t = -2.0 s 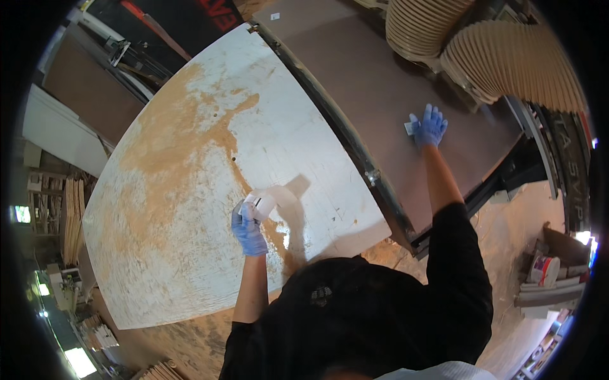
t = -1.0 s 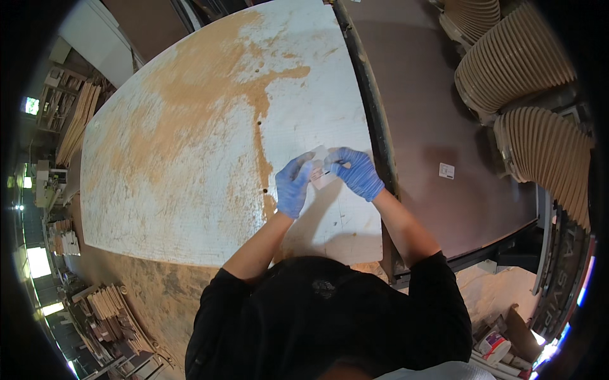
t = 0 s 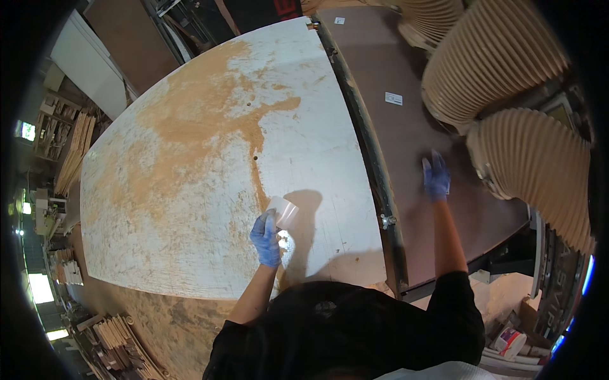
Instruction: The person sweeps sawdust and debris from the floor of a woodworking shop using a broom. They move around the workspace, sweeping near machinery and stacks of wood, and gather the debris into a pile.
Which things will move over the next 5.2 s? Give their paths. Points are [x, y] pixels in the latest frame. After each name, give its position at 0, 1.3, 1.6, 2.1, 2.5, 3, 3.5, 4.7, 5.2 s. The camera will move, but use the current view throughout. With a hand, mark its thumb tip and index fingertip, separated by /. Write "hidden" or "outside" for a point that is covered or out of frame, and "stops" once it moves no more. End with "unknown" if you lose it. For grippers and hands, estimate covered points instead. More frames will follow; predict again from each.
long white strip of printed labels: [283, 215] [205, 306] [204, 309] [199, 314] [181, 333] [160, 311] [132, 251] hidden hidden
left hand: [272, 217]/[274, 211] [181, 303]/[170, 285] [183, 304]/[170, 288] [191, 326]/[172, 312] [183, 343]/[166, 335] [219, 358]/[216, 357] [221, 353]/[224, 355] [217, 369]/[222, 369] [161, 349]/[165, 349]
right hand: [425, 161]/[434, 152] [241, 326]/[240, 321] [240, 330]/[239, 325] [225, 316]/[222, 304] [191, 333]/[190, 329] [152, 306]/[153, 305] [119, 244]/[120, 239] [160, 325]/[160, 319] [158, 290]/[158, 287]

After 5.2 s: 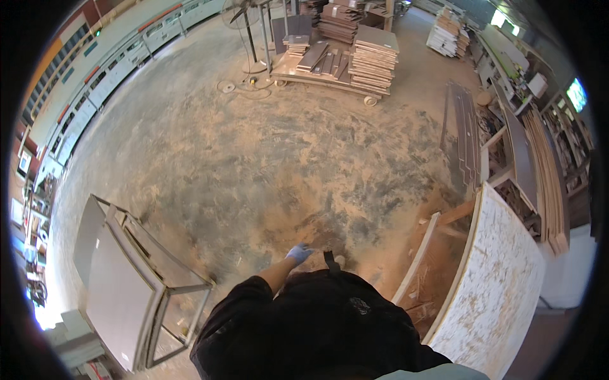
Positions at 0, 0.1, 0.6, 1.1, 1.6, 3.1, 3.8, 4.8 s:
left hand: [313, 250]/[308, 245] [338, 249]/[335, 243] [314, 232]/[309, 232] [302, 180]/[297, 181] [296, 246]/[295, 254] [320, 280]/[322, 285] [287, 293]/[292, 294] [384, 191]/[383, 191]
right hand: [380, 308]/[382, 307] [395, 295]/[398, 294] [378, 253]/[379, 253] [379, 181]/[378, 182] [326, 132]/[324, 134] [249, 223]/[248, 225] [215, 294]/[215, 293] [415, 285]/[417, 286]

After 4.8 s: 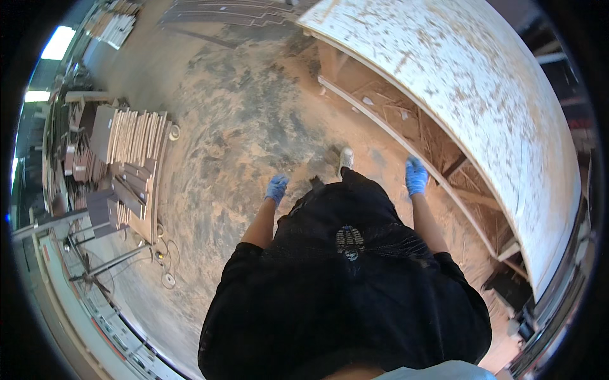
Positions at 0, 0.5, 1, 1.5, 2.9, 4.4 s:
left hand: [288, 181]/[287, 178] [279, 158]/[275, 155] [224, 98]/[222, 98] [267, 15]/[268, 15] outside outside
right hand: [407, 166]/[409, 161] [374, 52]/[376, 43] [356, 19]/[368, 16] [357, 5]/[369, 5] outside outside

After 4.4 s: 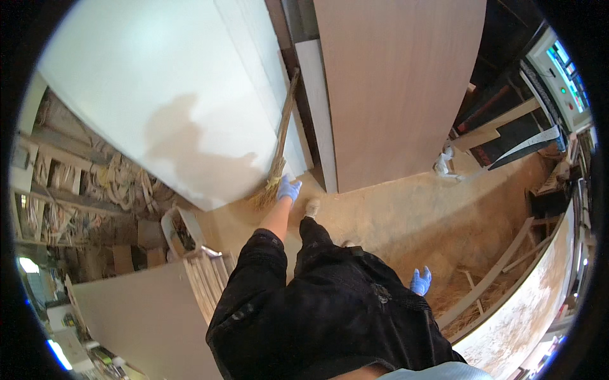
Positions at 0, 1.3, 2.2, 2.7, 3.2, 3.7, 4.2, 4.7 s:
straw broom with wooden handle: [283, 138] [295, 171] [383, 271] [411, 289] [431, 269] [458, 248] [464, 219] [482, 259]
left hand: [298, 183]/[285, 175] [332, 143]/[324, 142] [421, 259]/[428, 251] [383, 161]/[380, 157] [435, 180]/[431, 176] [463, 179]/[458, 173] [484, 166]/[480, 163] [485, 158]/[482, 159]
right hand: [415, 271]/[425, 268] [364, 269]/[369, 274] [411, 280]/[409, 281] [448, 284]/[446, 285] [471, 263]/[468, 264] [493, 242]/[487, 245] [501, 219]/[498, 219] [516, 236]/[513, 241]

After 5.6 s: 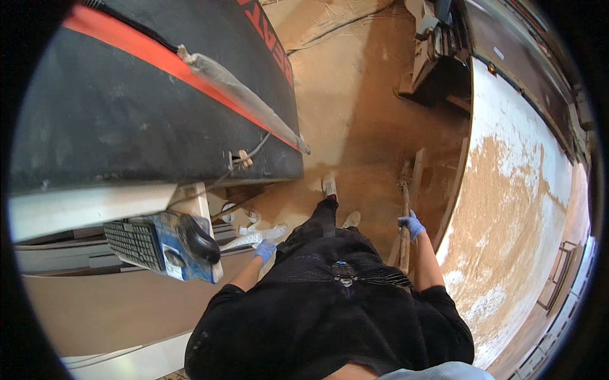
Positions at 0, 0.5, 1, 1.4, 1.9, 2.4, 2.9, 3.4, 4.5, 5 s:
straw broom with wooden handle: [405, 209] [338, 158] [419, 124] [363, 41] [353, 51] [331, 80] [331, 66] [346, 70] [334, 96] [354, 92]
left hand: [270, 244]/[268, 243] [276, 225]/[278, 224] [285, 134]/[280, 129] [194, 27]/[187, 18] [188, 41]/[183, 32] [172, 119]/[166, 110] [173, 128]/[165, 121] [174, 143]/[166, 136] [179, 134]/[170, 127] [180, 131]/[171, 123]
right hand: [395, 217]/[405, 207] [345, 170]/[346, 161] [430, 139]/[428, 130] [366, 47]/[364, 48] [379, 54]/[368, 46] [352, 91]/[344, 82] [347, 80]/[346, 71] [373, 76]/[360, 68] [353, 109]/[347, 97] [392, 98]/[379, 86]

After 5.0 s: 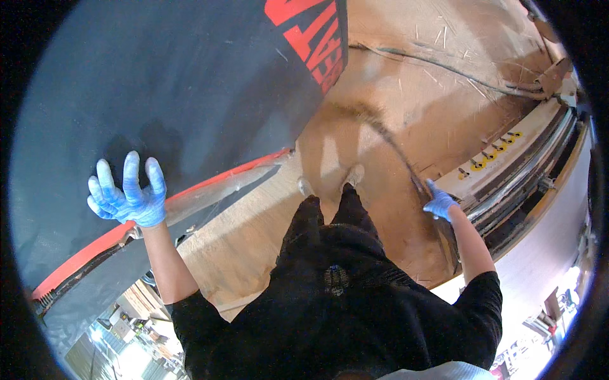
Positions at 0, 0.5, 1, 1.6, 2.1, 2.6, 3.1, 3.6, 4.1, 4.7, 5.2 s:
straw broom with wooden handle: [404, 161] [393, 172] [415, 133] [386, 177] [370, 182] [379, 180] [330, 219] [364, 233] [332, 229] [297, 273] [270, 269]
left hand: [147, 156]/[132, 150] [150, 154]/[137, 148] [150, 153]/[139, 149] [157, 147]/[143, 141] [160, 145]/[147, 138] [186, 186]/[170, 177] [196, 245]/[186, 240] [212, 254]/[205, 248] [217, 259]/[213, 251] [200, 261]/[197, 254] [194, 264]/[193, 257]
right hand: [428, 208]/[431, 180] [398, 213]/[407, 192] [417, 164]/[424, 146] [419, 212]/[412, 185] [384, 212]/[383, 186] [406, 212]/[400, 185] [353, 252]/[350, 226] [371, 267]/[378, 241] [324, 259]/[336, 239] [296, 300]/[306, 282] [273, 296]/[278, 280]

